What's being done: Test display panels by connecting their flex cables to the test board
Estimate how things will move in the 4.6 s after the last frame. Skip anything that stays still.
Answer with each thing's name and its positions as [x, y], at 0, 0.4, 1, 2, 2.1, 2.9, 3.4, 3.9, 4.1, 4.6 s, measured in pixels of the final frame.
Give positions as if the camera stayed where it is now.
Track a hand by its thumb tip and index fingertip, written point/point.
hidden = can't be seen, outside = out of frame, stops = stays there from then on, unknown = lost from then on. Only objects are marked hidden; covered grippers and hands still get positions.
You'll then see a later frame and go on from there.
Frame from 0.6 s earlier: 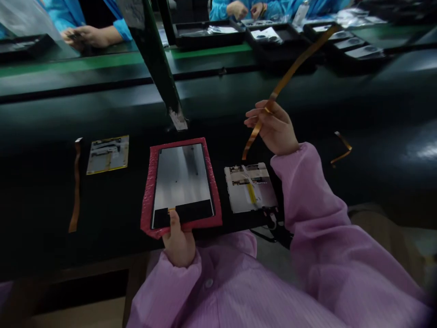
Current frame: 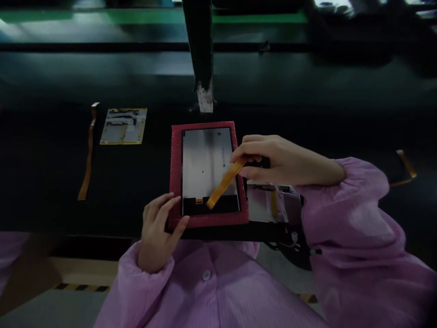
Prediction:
long orange flex cable: [240, 162] [229, 162] [234, 166] [225, 154] [228, 149] [226, 154] [229, 150] [248, 141] [252, 144] [247, 152]
display panel with silver back: [208, 170] [208, 170] [208, 170] [208, 170] [208, 170] [208, 170] [208, 170] [224, 168] [229, 166] [227, 164]
red foam sleeve: [208, 174] [208, 174] [208, 174] [208, 174] [208, 174] [208, 174] [208, 174] [221, 168] [227, 168] [224, 163]
left hand: [184, 217]/[180, 202] [194, 191]/[200, 179] [211, 181]/[217, 184] [209, 182]/[213, 190] [203, 182]/[207, 187] [192, 211]/[199, 201] [199, 214]/[181, 183] [214, 209]/[206, 180] [218, 208]/[212, 181] [215, 207]/[215, 188]
right hand: [241, 172]/[230, 167] [227, 168]/[223, 164] [235, 165]/[241, 173] [205, 183]/[206, 186] [204, 182]/[206, 185] [201, 190]/[203, 178] [207, 191]/[210, 171] [224, 188]/[228, 169] [228, 186]/[230, 169] [226, 192]/[221, 174]

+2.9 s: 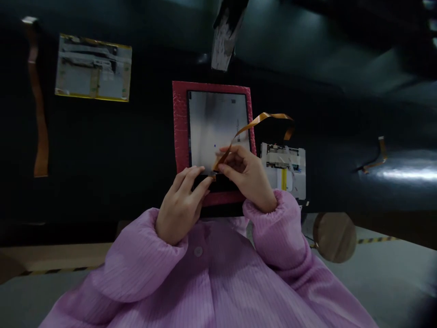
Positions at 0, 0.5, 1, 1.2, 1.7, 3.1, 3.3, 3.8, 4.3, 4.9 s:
long orange flex cable: [253, 123] [256, 119] [285, 109] [288, 113] [278, 125] [273, 135] [273, 137] [287, 161] [289, 168] [290, 166]
display panel with silver back: [219, 139] [219, 139] [243, 141] [250, 140] [250, 136] stops
red foam sleeve: [214, 143] [214, 143] [236, 142] [244, 142] [245, 136] stops
left hand: [204, 189]/[212, 178] [213, 192]/[192, 157] [229, 186]/[220, 154] [233, 186]/[227, 156] [229, 184]/[230, 165] [230, 186]/[229, 164] [231, 186]/[230, 166] [231, 186]/[232, 166] [230, 185]/[232, 166] [226, 186]/[237, 177]
right hand: [218, 165]/[219, 152] [224, 167]/[226, 145] [244, 164]/[246, 143] [248, 162]/[249, 143] [242, 169]/[238, 148] [241, 170]/[234, 156] [242, 170]/[232, 158] [240, 168]/[235, 172] stops

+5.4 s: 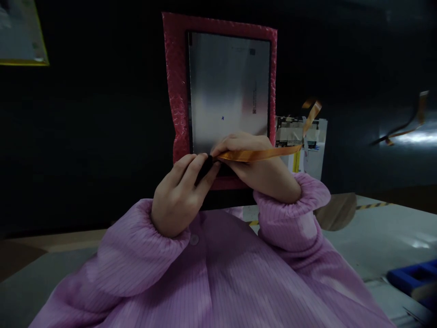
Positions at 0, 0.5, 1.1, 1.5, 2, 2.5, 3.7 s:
long orange flex cable: [285, 150] [288, 149] [268, 75] [268, 75] [404, 11] [344, 60] [403, 41]
display panel with silver back: [229, 104] [229, 104] [229, 104] [232, 112] [325, 91] [280, 119] [276, 106]
left hand: [204, 176]/[220, 163] [205, 177]/[220, 161] [210, 175]/[205, 152] [197, 165]/[182, 135] [210, 160]/[208, 128] [201, 159]/[201, 125] unknown
right hand: [222, 153]/[213, 161] [224, 153]/[213, 161] [241, 164]/[239, 144] [221, 178]/[233, 143] [297, 169]/[291, 142] [250, 186]/[243, 164] [227, 198]/[263, 191]

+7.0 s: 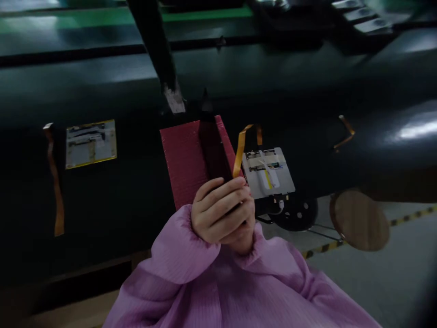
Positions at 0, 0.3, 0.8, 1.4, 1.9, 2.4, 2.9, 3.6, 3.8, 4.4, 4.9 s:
long orange flex cable: hidden [250, 135] [246, 136] [242, 136] [231, 139] [231, 139] [233, 137] [236, 139] [242, 139] stops
display panel with silver back: hidden [218, 153] [215, 154] [212, 155] [211, 157] [210, 155] [211, 154] [205, 158] [205, 157] [202, 163] [201, 163]

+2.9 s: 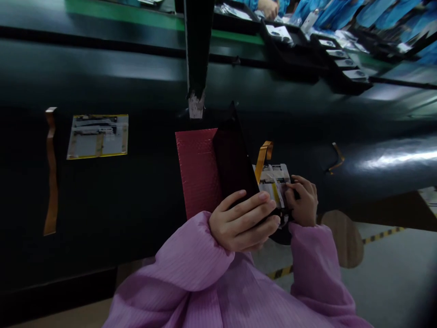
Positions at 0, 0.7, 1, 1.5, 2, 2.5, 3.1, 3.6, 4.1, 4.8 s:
display panel with silver back: [238, 164] [230, 168] [228, 166] [227, 172] [225, 172] [237, 170] [250, 167] [240, 170] [239, 168] [243, 163]
left hand: [263, 236]/[277, 221] [255, 241]/[265, 229] [248, 239]/[253, 229] [234, 250]/[250, 224] [239, 246]/[241, 217] unknown
right hand: [288, 187]/[284, 186] [288, 187]/[284, 187] [288, 187]/[284, 186] [289, 187]/[286, 187] [288, 187]/[285, 187] [288, 186]/[285, 187] [288, 187]/[285, 187] [287, 186]/[285, 187] [287, 187]/[284, 188] [298, 183]/[302, 174]

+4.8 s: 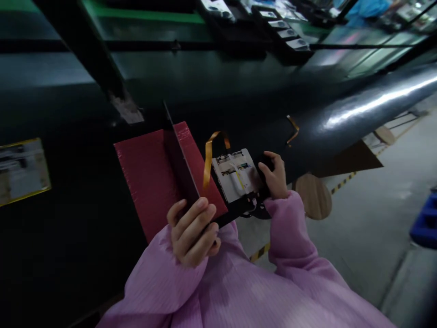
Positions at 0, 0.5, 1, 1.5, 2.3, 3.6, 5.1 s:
long orange flex cable: [209, 146] [212, 145] [212, 145] [203, 149] [200, 152] hidden [198, 166]
display panel with silver back: [182, 166] [182, 164] [182, 164] [177, 171] [181, 173] hidden [168, 168]
left hand: [212, 236]/[215, 234] [209, 230]/[210, 235] [210, 233]/[210, 234] [215, 243]/[219, 229] [222, 242]/[223, 226] unknown
right hand: [259, 165]/[263, 154] [253, 165]/[259, 154] stops

